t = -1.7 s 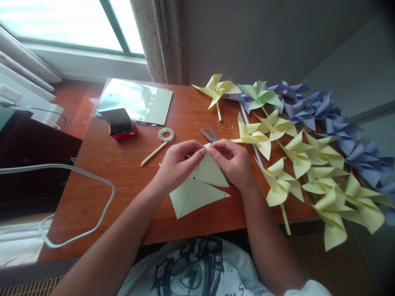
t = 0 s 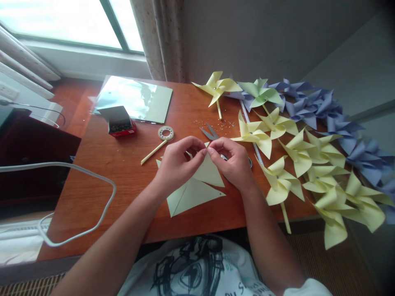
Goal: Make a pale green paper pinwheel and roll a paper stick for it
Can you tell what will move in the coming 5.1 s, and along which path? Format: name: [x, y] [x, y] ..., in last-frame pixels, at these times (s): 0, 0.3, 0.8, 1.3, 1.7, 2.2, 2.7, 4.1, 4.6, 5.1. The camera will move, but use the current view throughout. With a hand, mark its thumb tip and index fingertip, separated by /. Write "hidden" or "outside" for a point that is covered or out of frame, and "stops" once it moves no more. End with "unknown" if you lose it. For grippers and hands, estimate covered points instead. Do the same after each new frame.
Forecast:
black-handled scissors: [213, 136] [213, 136] [213, 136] [213, 136] [213, 136] [213, 136] [213, 136] [213, 136] [222, 147] [225, 145]
right hand: [210, 150]/[208, 153] [210, 151]/[209, 153] [209, 149]/[208, 151] [208, 150]/[205, 153] [209, 150]/[203, 148] [210, 149]/[205, 147] [209, 151]/[200, 147] [226, 145]/[223, 142] [227, 165]/[233, 154] [225, 169]/[231, 148]

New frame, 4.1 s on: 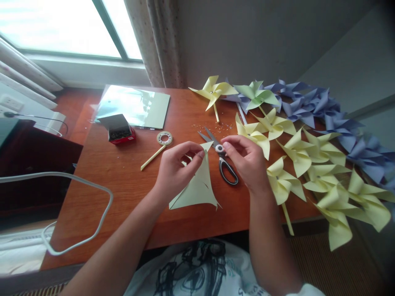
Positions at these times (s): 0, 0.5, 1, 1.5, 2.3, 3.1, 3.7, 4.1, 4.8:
black-handled scissors: [220, 150] [220, 150] [222, 148] [221, 160] [224, 162] [226, 164] [226, 164] [232, 147] [221, 148]
left hand: [205, 154]/[204, 157] [203, 152]/[202, 155] [202, 152]/[201, 154] [204, 156]/[208, 157] [206, 159]/[211, 159] [207, 161]/[211, 162] [208, 159]/[212, 161] [209, 153]/[206, 156] [208, 155]/[200, 155]
right hand: [224, 148]/[221, 146] [227, 168]/[232, 156] [224, 172]/[229, 150] [225, 181]/[229, 154] [230, 182]/[233, 155] [233, 183]/[236, 155] [238, 178]/[235, 155] [228, 169]/[234, 151] [226, 161]/[231, 150]

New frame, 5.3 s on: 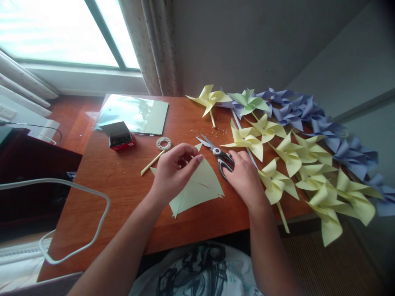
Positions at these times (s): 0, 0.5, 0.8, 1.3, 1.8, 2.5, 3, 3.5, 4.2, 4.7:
pale green paper square: [193, 182] [190, 181] [190, 180] [191, 184] [191, 175] [196, 161] [194, 167] [198, 164] [192, 165] [193, 186]
black-handled scissors: [217, 152] [217, 153] [209, 143] stops
left hand: [204, 158]/[198, 160] [204, 157]/[196, 159] [202, 156]/[196, 156] [203, 156]/[199, 158] [191, 147]/[192, 147] [184, 142]/[185, 137] [183, 141]/[184, 141] [182, 147]/[185, 142] [185, 144]/[181, 147] [202, 164]/[203, 166]
right hand: [225, 165]/[227, 153] [225, 161]/[225, 152] [201, 158]/[200, 158] [202, 161]/[203, 162] [208, 155]/[209, 156] [219, 151]/[220, 151] [216, 155]/[217, 155] [223, 149]/[221, 149] [232, 141]/[226, 148] [207, 156]/[206, 152]

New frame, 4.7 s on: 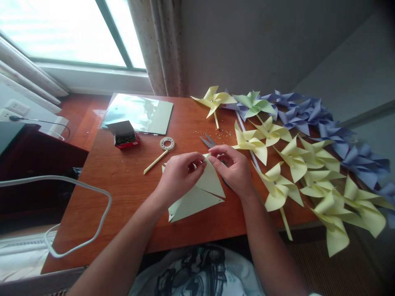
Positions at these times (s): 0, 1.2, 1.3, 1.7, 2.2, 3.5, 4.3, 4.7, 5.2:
right hand: [210, 158]/[209, 154] [209, 159]/[207, 158] [210, 158]/[207, 158] [208, 158]/[208, 159] [208, 158]/[208, 160] [211, 161]/[209, 163] [209, 160]/[209, 163] [210, 159]/[209, 161] [209, 161]/[206, 162]

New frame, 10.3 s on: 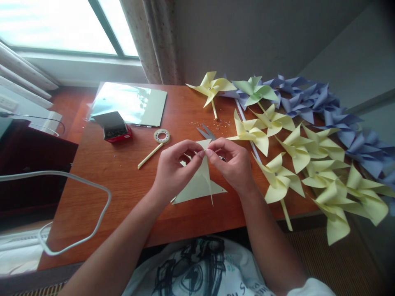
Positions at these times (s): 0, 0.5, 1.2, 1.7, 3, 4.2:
pale green paper square: [199, 176] [195, 174] [191, 169] [191, 168] [189, 168] [186, 173]
black-handled scissors: [210, 136] [219, 146] [220, 137] [209, 151] [208, 152] [219, 135]
left hand: [206, 154]/[205, 156] [200, 151]/[200, 153] [193, 146]/[193, 147] [194, 148]/[198, 146] [191, 148]/[197, 146] [199, 149]/[193, 151]
right hand: [207, 152]/[207, 153] [227, 157]/[225, 152] [222, 160]/[229, 145] [213, 166]/[214, 146] [216, 167]/[216, 145] [220, 158]/[227, 140]

